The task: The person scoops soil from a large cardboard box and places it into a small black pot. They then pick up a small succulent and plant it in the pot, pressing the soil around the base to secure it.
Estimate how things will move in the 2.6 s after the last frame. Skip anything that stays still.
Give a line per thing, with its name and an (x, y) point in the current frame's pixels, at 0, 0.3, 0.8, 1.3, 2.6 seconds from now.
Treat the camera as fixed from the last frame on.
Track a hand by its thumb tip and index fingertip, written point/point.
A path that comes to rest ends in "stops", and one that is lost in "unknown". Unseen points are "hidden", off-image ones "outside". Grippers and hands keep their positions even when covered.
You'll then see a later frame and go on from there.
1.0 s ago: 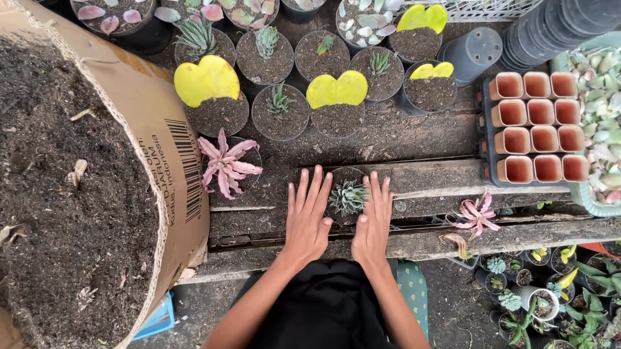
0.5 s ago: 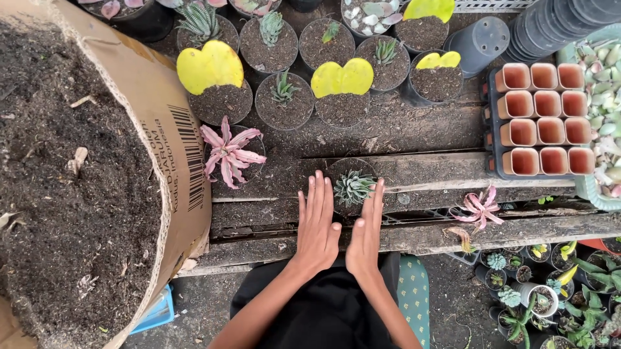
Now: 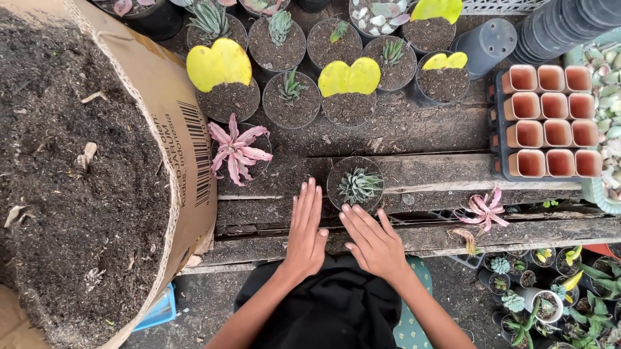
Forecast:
small black pot with spiky green succulent: (355, 185) (355, 185) (355, 185) (352, 185) (302, 156)
left hand: (326, 231)/(320, 188) (327, 230)/(321, 190) (324, 218)/(318, 183) (317, 193)/(326, 172) (277, 184)/(277, 164)
right hand: (344, 244)/(339, 215) (348, 244)/(340, 216) (351, 246)/(344, 223) (385, 190)/(377, 176) (331, 147)/(324, 141)

